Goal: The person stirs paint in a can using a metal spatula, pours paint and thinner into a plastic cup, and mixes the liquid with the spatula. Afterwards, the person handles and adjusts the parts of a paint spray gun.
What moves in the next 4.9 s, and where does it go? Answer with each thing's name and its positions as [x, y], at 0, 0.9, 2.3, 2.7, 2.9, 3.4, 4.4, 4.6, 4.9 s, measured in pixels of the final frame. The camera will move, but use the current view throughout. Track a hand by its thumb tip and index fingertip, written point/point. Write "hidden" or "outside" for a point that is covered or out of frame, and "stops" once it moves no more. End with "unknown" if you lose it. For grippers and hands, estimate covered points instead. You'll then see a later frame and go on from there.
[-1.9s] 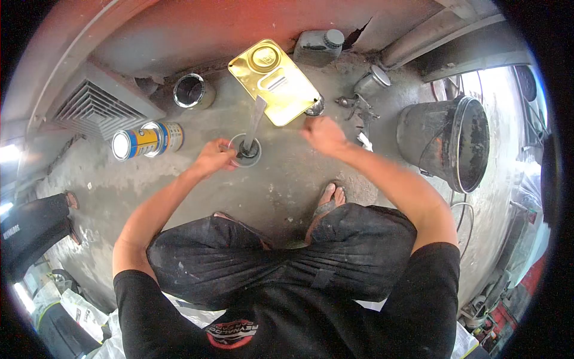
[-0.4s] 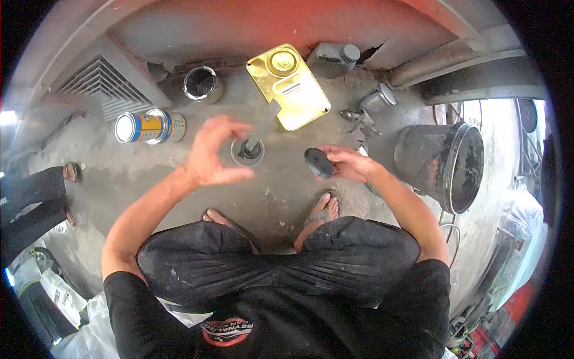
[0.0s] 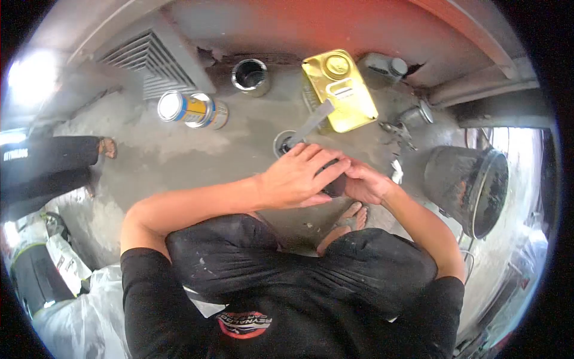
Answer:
paint-stained round can lid: [334, 180] [255, 73] stops
small blue and orange can: [184, 108] [184, 108] [184, 108] [184, 108] [184, 108] [184, 108] [221, 162] [238, 169] [240, 179]
small silver can lid: [170, 106] [170, 106] [170, 106] [170, 106] [170, 106] [170, 106] [207, 162] [224, 169] [227, 180]
left hand: [323, 201]/[346, 161] [255, 85]/[252, 59] [250, 93]/[252, 78] [246, 112]/[248, 103] [220, 151]/[232, 159] [181, 155]/[178, 157] [220, 185]/[205, 136] [234, 193]/[221, 141] [237, 206]/[224, 153]
right hand: [347, 166]/[320, 156] [341, 185]/[341, 190] [350, 181]/[351, 186] [420, 217]/[392, 206] [398, 235]/[380, 230] [385, 225]/[383, 220] [231, 185]/[225, 126] [244, 190]/[233, 138] [246, 200]/[236, 152]

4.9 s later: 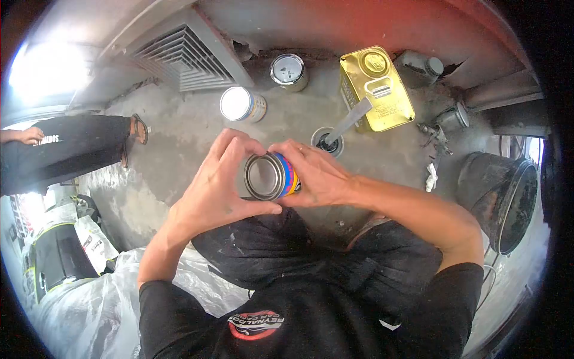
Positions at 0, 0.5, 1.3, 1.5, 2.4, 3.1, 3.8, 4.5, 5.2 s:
small blue and orange can: [276, 176] [284, 177] [286, 155] [291, 157] [311, 155] [292, 131] [296, 140] [303, 141] [305, 142]
small silver can lid: [263, 177] [270, 178] [251, 165] [260, 155] [235, 102] stops
left hand: [272, 204]/[261, 151] [281, 202]/[268, 158] [271, 179]/[251, 146] [274, 170]/[262, 120] [254, 112]/[232, 83] [299, 161]/[290, 113] [297, 161]/[297, 122] [298, 158]/[309, 122] [297, 158]/[312, 123]
right hand: [282, 198]/[273, 149] [295, 194]/[284, 154] [287, 183]/[287, 130] [285, 182]/[284, 130] [301, 180]/[314, 129] [329, 175]/[337, 134] [331, 124]/[343, 137] [345, 131]/[352, 138] [344, 131]/[353, 141]

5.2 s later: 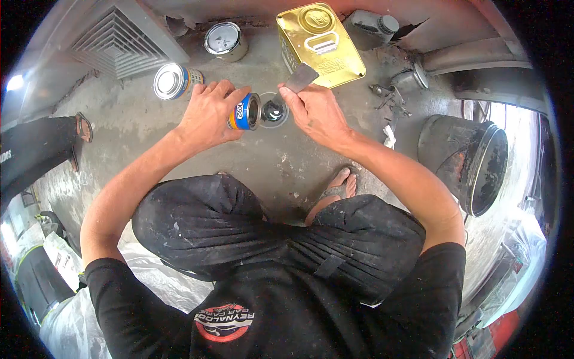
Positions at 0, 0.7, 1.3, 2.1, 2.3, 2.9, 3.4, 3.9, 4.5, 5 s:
small blue and orange can: [242, 112] [244, 111] [245, 110] [244, 108] [229, 99] [211, 74] stops
small silver can lid: [168, 81] [168, 81] [168, 81] [168, 81] [168, 81] [168, 81] [165, 79] [204, 71] stops
clear plastic mixing cup: [272, 110] [272, 110] [272, 110] [272, 110] [272, 110] [272, 110] [272, 110] [272, 110] [273, 106] [236, 99]
long metal spatula: [292, 87] [293, 86] [294, 87] [293, 87] [291, 89] [282, 98] [281, 92] [286, 90] [282, 98] [295, 85]
left hand: [234, 130]/[247, 90] [236, 129]/[248, 90] [237, 129]/[249, 89] [238, 127]/[246, 88] [229, 117]/[225, 83] [210, 83]/[198, 55] [180, 80]/[170, 67] [218, 89]/[207, 59] [279, 125]/[270, 88] [241, 127]/[237, 65]
right hand: [283, 93]/[295, 104] [282, 92]/[293, 101] [282, 91]/[291, 99] [283, 93]/[292, 101] [278, 97]/[288, 105] [276, 104]/[283, 108] [275, 99]/[282, 105] [278, 98]/[283, 106] [279, 104]/[279, 104] [258, 97]/[241, 76]

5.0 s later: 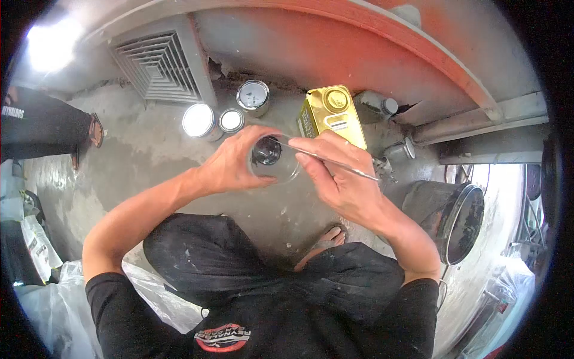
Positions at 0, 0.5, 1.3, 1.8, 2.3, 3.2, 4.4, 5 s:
clear plastic mixing cup: [273, 158] [275, 149] [275, 143] [278, 143] [280, 142] [277, 133] [272, 126] [267, 130]
long metal spatula: [327, 161] [319, 156] [323, 160] [324, 165] [325, 166] [342, 152] [383, 129] [289, 70]
left hand: [270, 180]/[279, 131] [278, 174]/[282, 123] [279, 169]/[281, 118] [282, 170]/[284, 117] [282, 169]/[285, 117] [281, 157]/[279, 104] [282, 154]/[272, 97] [278, 159]/[267, 107]
right hand: [303, 164]/[296, 148] [298, 161]/[292, 146] [302, 163]/[295, 150] [303, 167]/[296, 153] [302, 165]/[296, 150] [317, 152]/[313, 146] [404, 131]/[385, 132] [372, 154]/[398, 135]

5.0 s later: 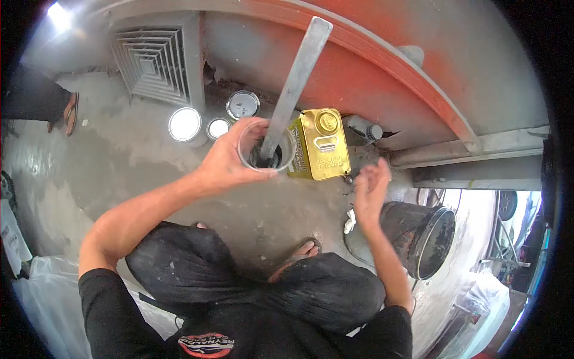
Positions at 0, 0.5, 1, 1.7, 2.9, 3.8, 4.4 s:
clear plastic mixing cup: [265, 147] [262, 153] [263, 150] [279, 156] [265, 145] [289, 174] [288, 173]
long metal spatula: [293, 90] [290, 88] [294, 94] [313, 113] [293, 91] [337, 148] [327, 179]
gold rectangular thinner tin: [320, 144] [324, 138] [330, 165] [351, 168] [322, 129] stops
left hand: [272, 176]/[266, 123] [271, 180]/[261, 125] [270, 172]/[260, 126] [282, 176]/[275, 133] [272, 168]/[264, 123] [287, 197]/[296, 150] [286, 195]/[296, 149]
right hand: [355, 176]/[381, 160] [304, 162]/[346, 151] [346, 207]/[393, 167] [366, 218]/[399, 167] [316, 155]/[353, 130] [316, 166]/[318, 161] [309, 184]/[307, 177]

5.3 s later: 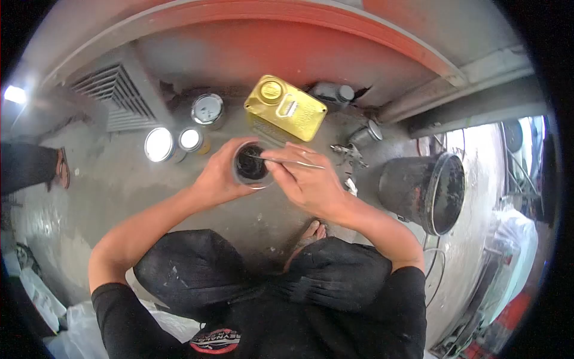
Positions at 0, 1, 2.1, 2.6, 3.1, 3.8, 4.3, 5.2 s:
clear plastic mixing cup: [255, 163] [250, 156] [249, 155] [246, 149] [238, 139] stops
long metal spatula: [287, 162] [288, 165] [294, 156] [303, 148] [331, 124] [328, 103] [317, 108] [357, 109]
left hand: [260, 187]/[256, 140] [256, 179]/[249, 132] [252, 176]/[246, 128] [251, 173]/[240, 124] [249, 159]/[228, 114] stops
right hand: [268, 170]/[268, 164] [269, 170]/[261, 162] [275, 165]/[267, 154] [281, 157]/[277, 157] [392, 139]/[360, 129] [377, 106]/[359, 113] [356, 104]/[346, 112] [419, 124]/[389, 118]

